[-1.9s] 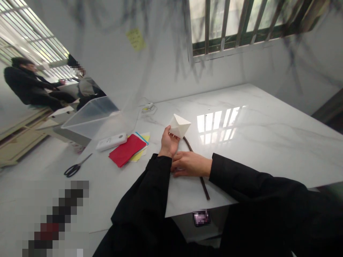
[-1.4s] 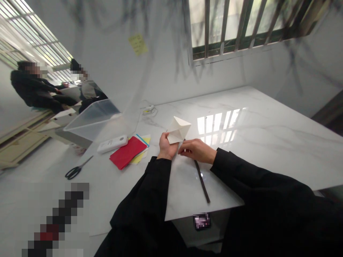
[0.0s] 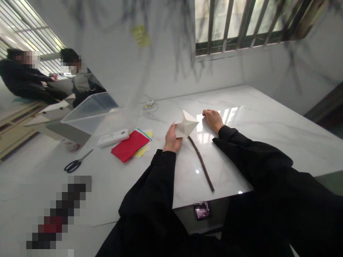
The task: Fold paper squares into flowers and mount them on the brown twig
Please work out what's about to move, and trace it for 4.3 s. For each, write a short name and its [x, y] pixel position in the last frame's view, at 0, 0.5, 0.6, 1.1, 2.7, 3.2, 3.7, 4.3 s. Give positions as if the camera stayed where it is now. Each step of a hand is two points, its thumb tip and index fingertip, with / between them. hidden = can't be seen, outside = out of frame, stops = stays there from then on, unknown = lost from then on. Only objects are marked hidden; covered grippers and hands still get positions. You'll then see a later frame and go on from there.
white creased paper square: [186, 125] [186, 124] [187, 125] [187, 124] [189, 126] [185, 125] [190, 127] [247, 96]
left hand: [177, 124]/[177, 121] [179, 124]/[175, 121] [180, 123]/[176, 122] [179, 121]/[177, 127] [176, 119]/[177, 131] [170, 118]/[177, 123] [176, 118]/[175, 132] [172, 118]/[180, 124]
right hand: [206, 116]/[203, 116] [202, 120]/[200, 120] [198, 120]/[198, 118] [192, 125]/[195, 112] [199, 123]/[197, 118] [199, 122]/[198, 116] unknown

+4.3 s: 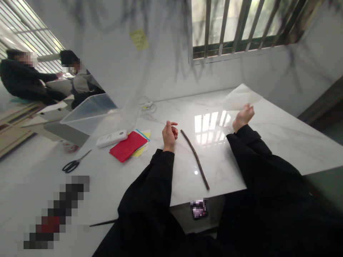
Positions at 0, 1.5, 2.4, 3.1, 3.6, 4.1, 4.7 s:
white creased paper square: [242, 99] [234, 113] stops
red paper square: [130, 146] [130, 146] [133, 141] [131, 143] [155, 121] [186, 128] [188, 127]
left hand: [169, 119]/[177, 125] [174, 123]/[180, 130] [136, 148]/[134, 145] [131, 144]/[128, 148] [150, 119]/[152, 121] [175, 124]/[175, 126] [174, 123]/[179, 124]
right hand: [248, 103]/[243, 98] [192, 126]/[195, 134] [192, 125]/[193, 133] [191, 125]/[193, 133] [191, 124]/[192, 132] [194, 121]/[190, 125] [192, 127]/[191, 124]

